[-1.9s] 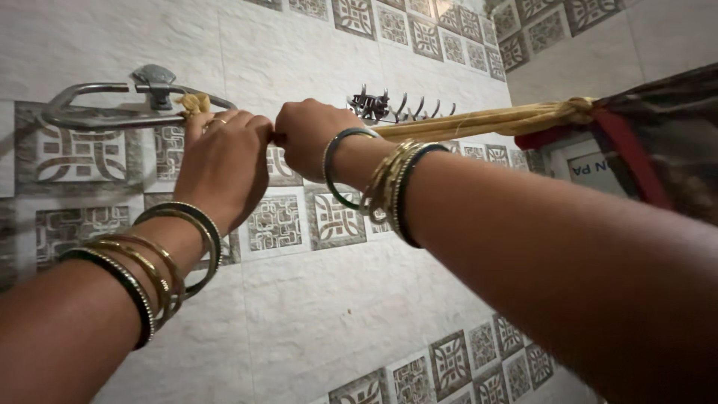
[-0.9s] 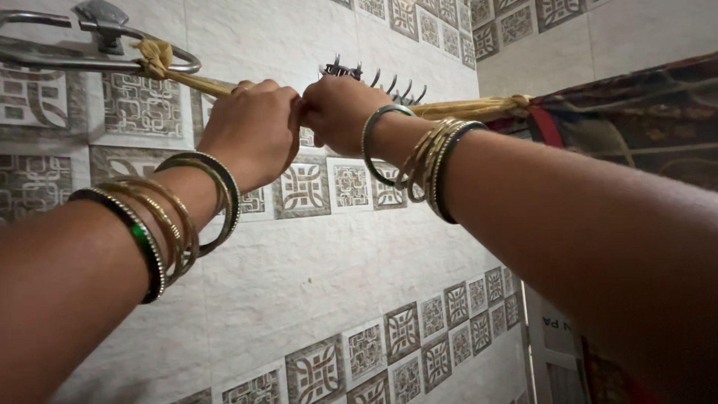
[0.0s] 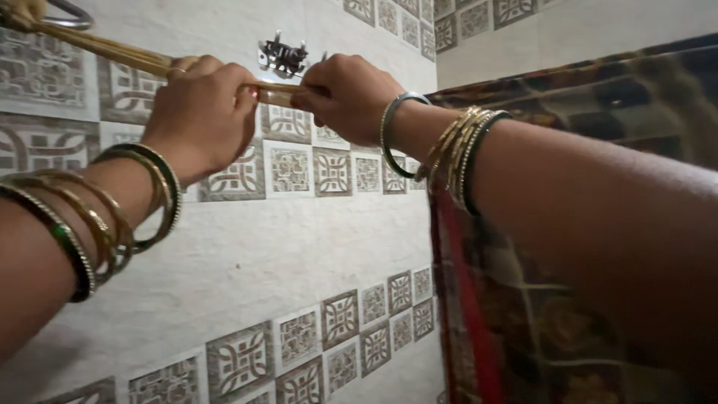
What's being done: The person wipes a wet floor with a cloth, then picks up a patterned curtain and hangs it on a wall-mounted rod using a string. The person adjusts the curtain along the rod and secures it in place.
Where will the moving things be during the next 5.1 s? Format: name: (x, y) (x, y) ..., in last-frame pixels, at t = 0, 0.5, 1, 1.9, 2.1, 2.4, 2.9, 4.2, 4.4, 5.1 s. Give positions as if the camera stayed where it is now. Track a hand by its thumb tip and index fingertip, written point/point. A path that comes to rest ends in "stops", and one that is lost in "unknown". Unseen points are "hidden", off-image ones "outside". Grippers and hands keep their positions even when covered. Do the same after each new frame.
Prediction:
dark patterned curtain with red border: (583, 292) (583, 292) (583, 292) outside outside outside outside (714, 291) outside outside
yellow cloth string: (269, 93) (297, 85) (374, 83) (436, 97) (436, 97) (436, 97) (436, 97) (436, 97) hidden hidden
left hand: (251, 94)/(245, 91) (361, 121)/(337, 89) (413, 137)/(377, 87) (461, 264)/(446, 250) (448, 289)/(439, 283) (424, 333)/(417, 319) (420, 383)/(413, 360) (423, 403)/(417, 400) outside outside
right hand: (292, 99)/(311, 113) (376, 95)/(367, 97) (412, 125)/(395, 102) (464, 247)/(445, 204) (457, 273)/(446, 240) (451, 315)/(453, 299) (447, 373)/(444, 345) (454, 403)/(443, 384) outside/(444, 392) outside

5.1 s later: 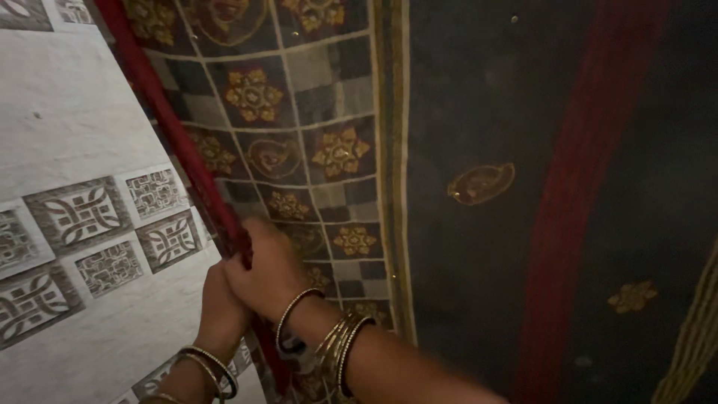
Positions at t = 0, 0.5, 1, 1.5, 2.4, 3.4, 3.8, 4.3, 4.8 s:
dark patterned curtain with red border: (460, 191) (474, 211) (497, 232) (508, 227) (555, 261) (584, 274) (582, 251) (597, 262) (575, 238)
left hand: (259, 272)/(263, 272) (261, 293)/(264, 288) (249, 326)/(260, 319) (257, 351)/(269, 336) outside outside outside outside outside
right hand: (235, 256)/(239, 239) (235, 289)/(240, 278) (224, 328)/(240, 313) (242, 347)/(254, 319) outside outside outside outside outside

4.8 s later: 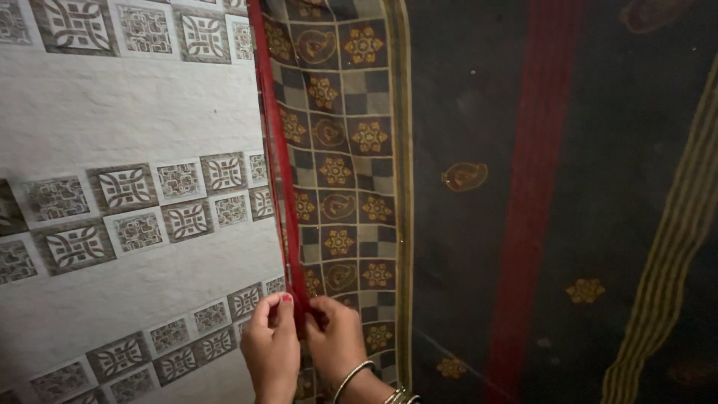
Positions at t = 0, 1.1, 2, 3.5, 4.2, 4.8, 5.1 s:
dark patterned curtain with red border: (488, 202) (481, 218) (476, 257) (480, 247) (485, 259) stops
left hand: (286, 297)/(285, 297) (273, 309)/(273, 301) (276, 317)/(270, 315) (313, 342)/(304, 346) (307, 375)/(305, 369) outside/(319, 402) outside/(326, 400)
right hand: (307, 315)/(307, 306) (297, 328)/(293, 309) (290, 356)/(290, 341) (307, 373)/(306, 363) (311, 362)/(316, 366) (306, 388)/(317, 391) (313, 385)/(325, 390)

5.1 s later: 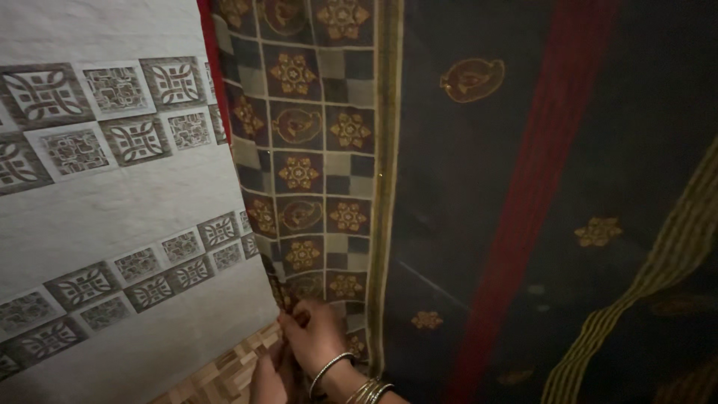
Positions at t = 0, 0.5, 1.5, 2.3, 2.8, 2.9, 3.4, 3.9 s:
dark patterned curtain with red border: (477, 191) (478, 203) (470, 234) (474, 259) (480, 254) (481, 253) (477, 249) (465, 261)
left hand: (282, 335)/(299, 328) (295, 365)/(299, 352) outside/(288, 380) outside outside outside outside outside
right hand: (279, 319)/(292, 323) (289, 330)/(300, 339) (292, 374)/(302, 379) (290, 398)/(298, 396) outside outside outside outside

